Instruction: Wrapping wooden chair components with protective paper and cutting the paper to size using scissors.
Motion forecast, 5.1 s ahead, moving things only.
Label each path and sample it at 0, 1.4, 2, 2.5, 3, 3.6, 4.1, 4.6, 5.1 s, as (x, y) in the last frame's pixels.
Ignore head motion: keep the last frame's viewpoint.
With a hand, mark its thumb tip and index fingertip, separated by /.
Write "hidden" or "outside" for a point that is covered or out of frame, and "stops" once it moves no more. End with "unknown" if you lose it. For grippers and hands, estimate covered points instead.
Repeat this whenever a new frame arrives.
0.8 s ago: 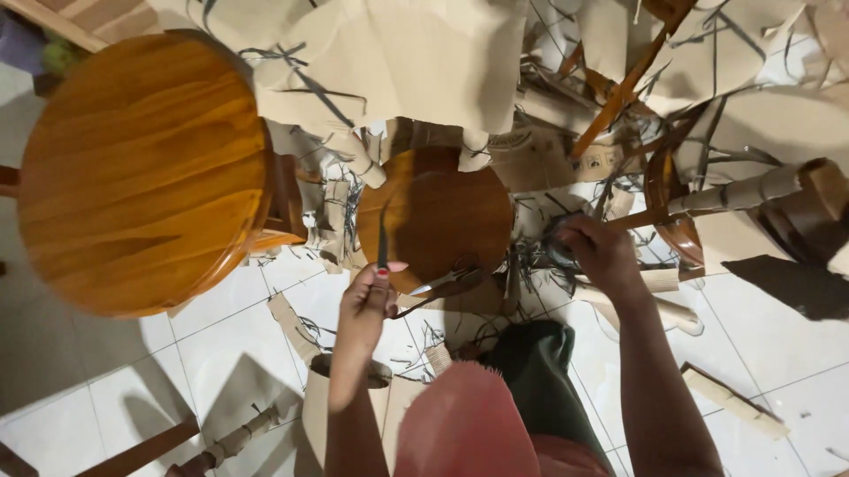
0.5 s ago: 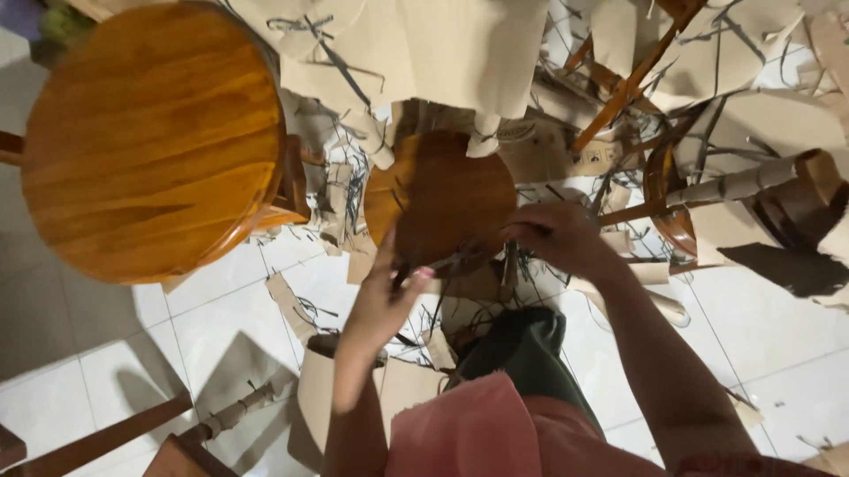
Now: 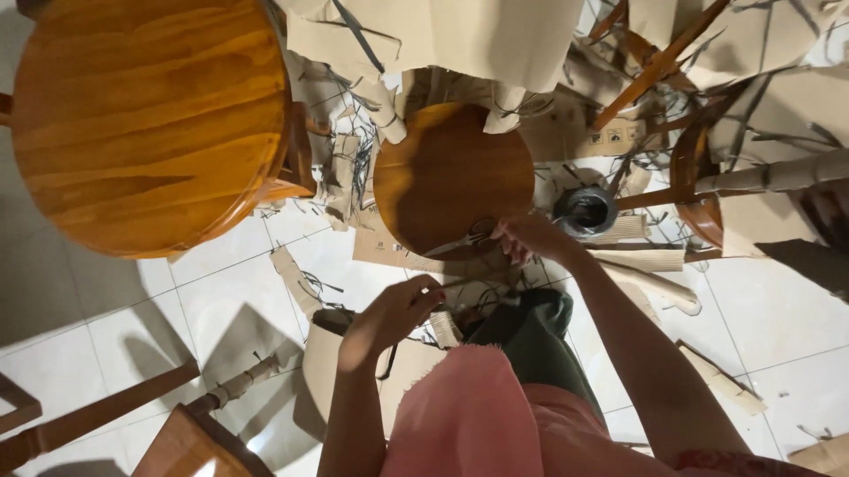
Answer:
black-handled scissors: (468, 240) (554, 215) (549, 243) (509, 246) (535, 259) (659, 304) (641, 333) (675, 331) (650, 324)
black rubber tying strip: (444, 285) (440, 264) (479, 273) (504, 278) (524, 302) (632, 357) (639, 385) (688, 389) (653, 381)
left hand: (440, 294)/(444, 299) (426, 276)/(430, 270) (430, 295)/(441, 286) (447, 307)/(427, 268) (512, 316)/(522, 300) (608, 382)/(610, 375) (632, 415)/(618, 387) (695, 423)/(704, 404) (652, 417)/(656, 397)
right hand: (503, 224)/(499, 236) (551, 232)/(548, 244) (528, 269)/(538, 253) (522, 287)/(538, 281) (529, 311)/(550, 302) (650, 344)/(660, 332) (638, 374)/(644, 354) (678, 383)/(681, 363) (655, 370)/(657, 351)

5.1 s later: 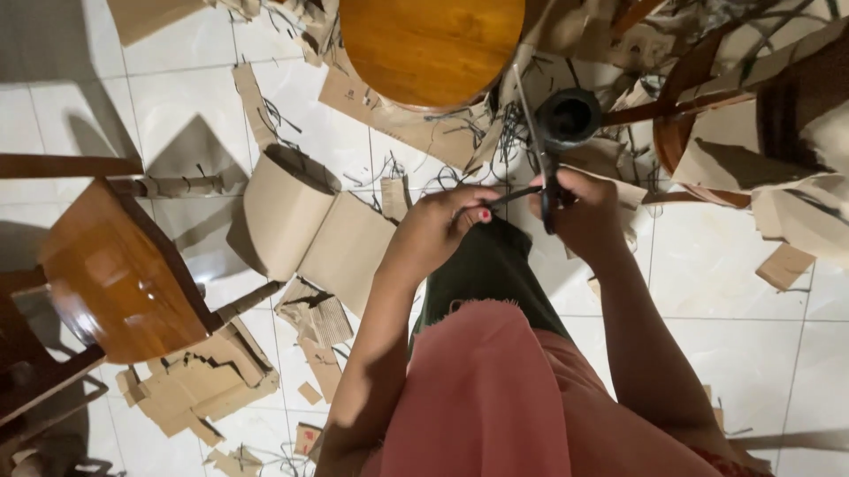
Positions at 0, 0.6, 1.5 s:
black-handled scissors: (541, 156) (530, 150) (462, 180)
left hand: (488, 216)/(499, 197) (504, 204)/(506, 196) (387, 213)/(374, 205)
right hand: (523, 198)/(533, 180) (499, 204)/(516, 176) (468, 193)/(473, 185)

